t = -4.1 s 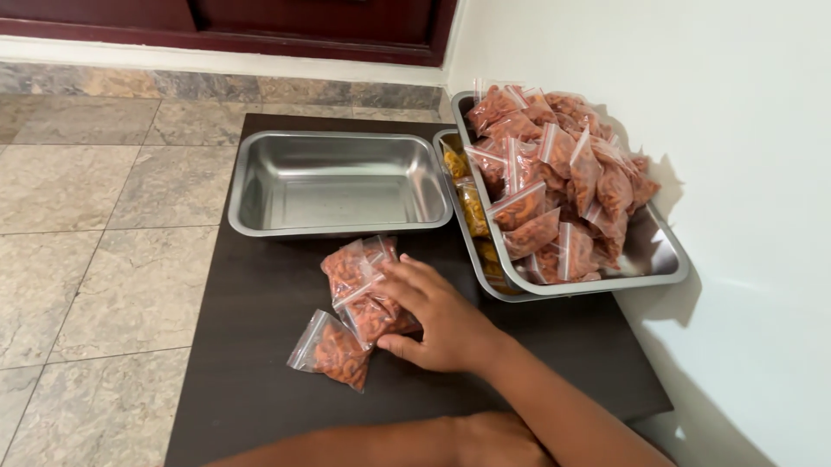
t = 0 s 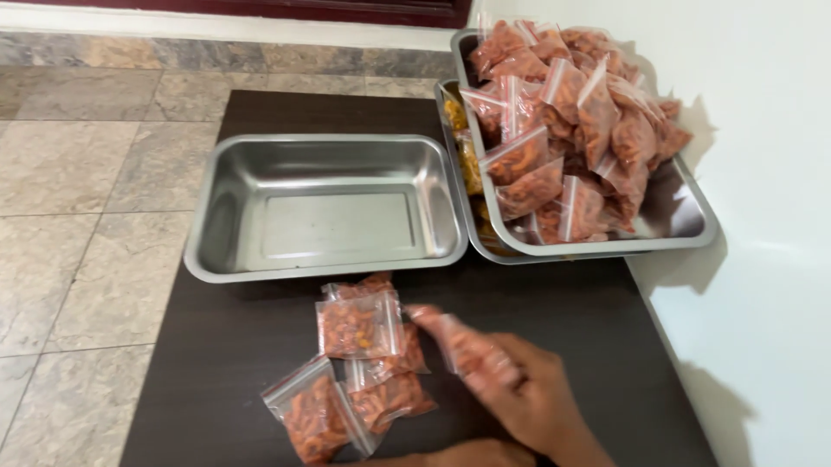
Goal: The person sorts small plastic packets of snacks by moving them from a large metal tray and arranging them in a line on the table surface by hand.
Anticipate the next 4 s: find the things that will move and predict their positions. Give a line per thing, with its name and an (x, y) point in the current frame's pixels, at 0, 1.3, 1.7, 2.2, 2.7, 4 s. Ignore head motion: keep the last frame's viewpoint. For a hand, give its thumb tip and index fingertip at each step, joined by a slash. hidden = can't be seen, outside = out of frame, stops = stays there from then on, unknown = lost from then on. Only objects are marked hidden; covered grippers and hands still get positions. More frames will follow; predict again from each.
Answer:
small zip packet of orange snacks: (478, 355) (576, 361) (514, 361) (520, 392) (524, 390) (521, 371)
left hand: outside (548, 413)/(528, 342) (527, 369)/(540, 375) (524, 390)/(522, 384) (525, 384)/(515, 390) (511, 374)/(505, 393)
right hand: (473, 376)/(468, 340) (590, 371)/(560, 345) (552, 414)/(530, 364) (514, 416)/(502, 402) (533, 393)/(511, 378) (554, 374)/(552, 355)

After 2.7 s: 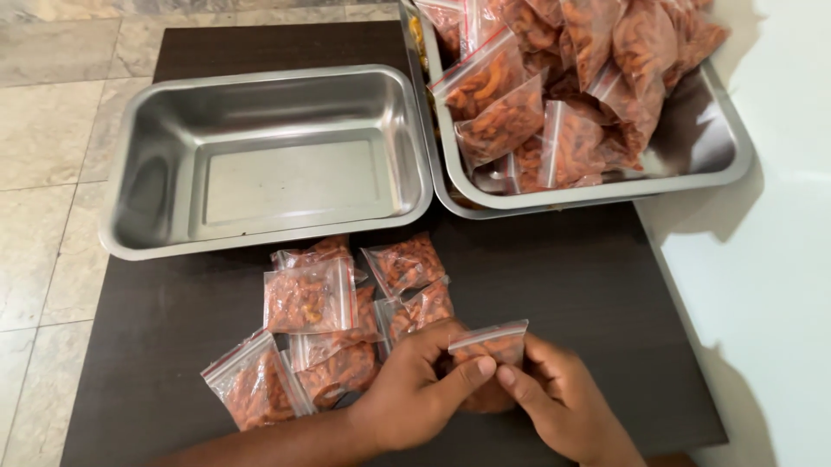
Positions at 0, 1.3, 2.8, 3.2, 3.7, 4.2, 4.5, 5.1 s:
small zip packet of orange snacks: (490, 363) (493, 340) (506, 359) (501, 371) (510, 362) (506, 335) (520, 316) (590, 265)
left hand: (488, 358)/(479, 364) (475, 346)/(469, 366) (489, 370)/(467, 372) (489, 379)/(481, 374) (483, 367)/(468, 381) (479, 352)/(473, 357) (478, 353)/(473, 356) (478, 380)/(461, 305)
right hand: (499, 368)/(478, 349) (530, 342)/(531, 320) (517, 370)/(501, 347) (518, 361)/(498, 343) (545, 337)/(531, 333) (525, 362)/(524, 314) (539, 348)/(572, 300) (558, 330)/(571, 290)

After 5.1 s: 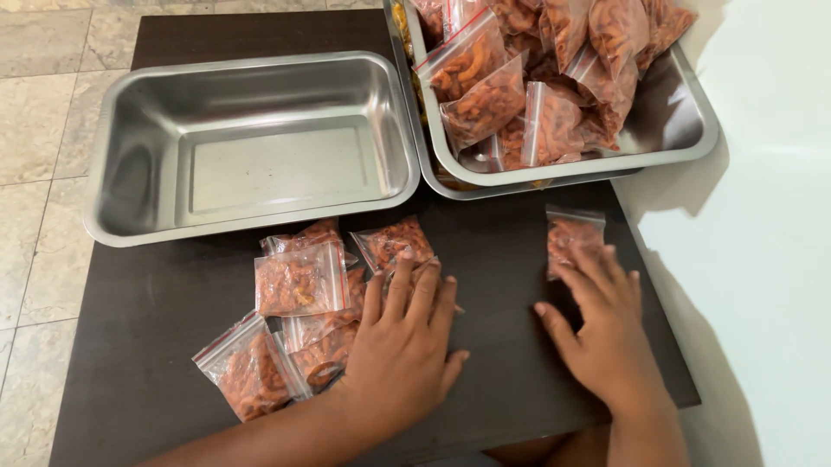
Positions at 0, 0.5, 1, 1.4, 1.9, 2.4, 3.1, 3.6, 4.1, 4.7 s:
small zip packet of orange snacks: (574, 243) (585, 229) stops
small zip packet of orange snacks: (413, 292) (441, 316) (524, 308) (477, 328) (501, 334) (474, 326) (488, 327) (482, 318) (491, 309) (517, 245)
left hand: (469, 357)/(452, 284) (487, 383)/(508, 341) (482, 345)/(448, 283) (469, 349)/(487, 330) (485, 345)/(474, 343) (485, 333)/(462, 341) (484, 343)/(491, 332) (471, 318)/(490, 316) (454, 312)/(443, 271) (457, 340)/(449, 269)
right hand: (545, 307)/(556, 269) (517, 333)/(511, 301) (502, 348)/(516, 331) (500, 369)/(494, 311) (507, 348)/(499, 312) (519, 336)/(522, 328) (521, 327)/(517, 317) (504, 352)/(514, 335) (513, 344)/(518, 314) (504, 324)/(528, 261)

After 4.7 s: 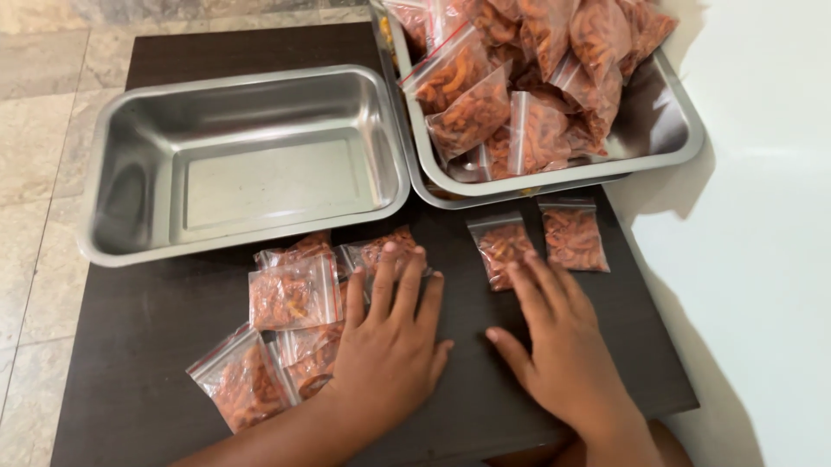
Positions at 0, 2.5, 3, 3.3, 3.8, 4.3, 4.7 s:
small zip packet of orange snacks: (386, 257) (476, 372) (477, 335) (527, 346) (481, 353) (479, 323) (506, 331)
left hand: (448, 347)/(437, 276) (453, 350)/(475, 315) (438, 339)/(439, 290) (469, 358)/(460, 289) (467, 364)/(484, 354) (450, 337)/(484, 338) (462, 336)/(460, 321)
right hand: (494, 330)/(516, 265) (519, 450)/(495, 433) (501, 370)/(486, 347) (522, 367)/(516, 335) (486, 383)/(482, 342) (507, 360)/(490, 350) (510, 364)/(491, 340)

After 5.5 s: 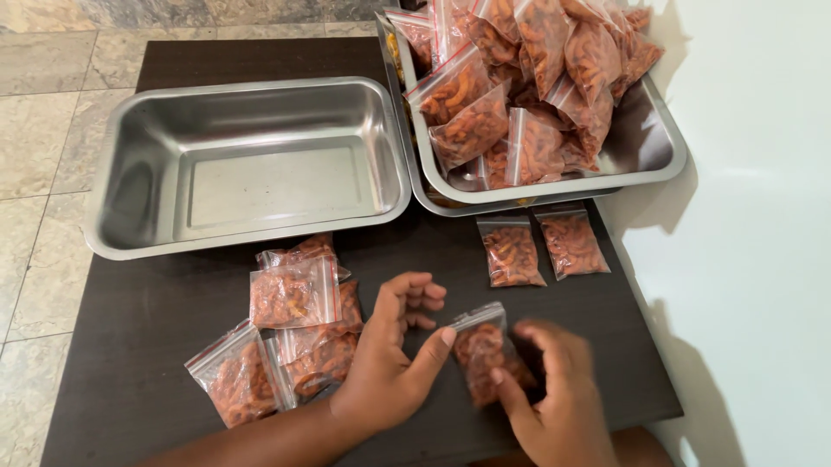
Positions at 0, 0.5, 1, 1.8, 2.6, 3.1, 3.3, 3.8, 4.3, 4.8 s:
small zip packet of orange snacks: (488, 353) (571, 334) (595, 342) stops
small zip packet of orange snacks with a yellow piece: (295, 294) (295, 294) (295, 294) (287, 301) (296, 275) (460, 364) (464, 420) (504, 356) (476, 371) (477, 387)
left hand: (446, 330)/(429, 281) (455, 346)/(452, 307) (421, 328)/(405, 344) (375, 308)/(383, 264) (355, 300)/(367, 286) (412, 327)/(436, 324) (452, 365)/(475, 369) (472, 378)/(470, 309) (447, 377)/(458, 381) (466, 387)/(473, 314)
right hand: (499, 374)/(522, 329) (558, 357)/(565, 346) (508, 381)/(512, 366) (456, 402)/(459, 378) (455, 400)/(457, 375) (467, 407)/(483, 335) (465, 451)/(456, 378) (488, 388)/(488, 351) (482, 397)/(471, 373) (485, 414)/(486, 325)

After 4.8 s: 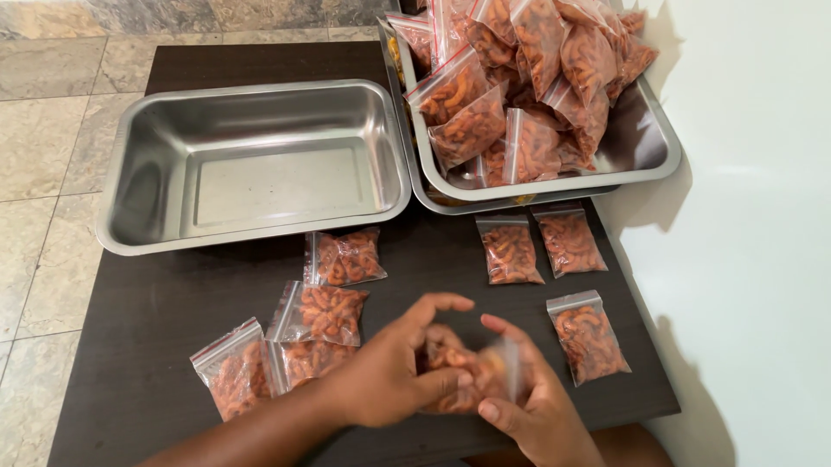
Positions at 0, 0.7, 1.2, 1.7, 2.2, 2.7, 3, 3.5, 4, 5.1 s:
small zip packet of orange snacks with a yellow piece: (473, 376) (473, 365) (466, 390) (462, 366) (487, 322) (476, 332) (485, 356) (496, 343) (547, 328) (551, 327)
small zip packet of orange snacks: (344, 257) (344, 257) (344, 257) (344, 257) (344, 257) (344, 257) (344, 257) (344, 257) (344, 257) (462, 325)
left hand: (463, 379)/(471, 308) (457, 362)/(456, 326) (469, 363)/(464, 321) (460, 351)/(459, 305) (430, 342)/(438, 280) (456, 351)/(451, 348) (464, 364)/(451, 366) (455, 344)/(441, 357) (457, 349)/(445, 360) (442, 390)/(451, 356)
right hand: (481, 405)/(484, 320) (495, 373)/(515, 388) (476, 401)/(493, 401) (495, 383)/(479, 333) (521, 390)/(508, 350) (508, 376)/(507, 347) (496, 370)/(516, 323) (483, 375)/(484, 356) (559, 358)/(548, 345) (467, 374)/(477, 331)

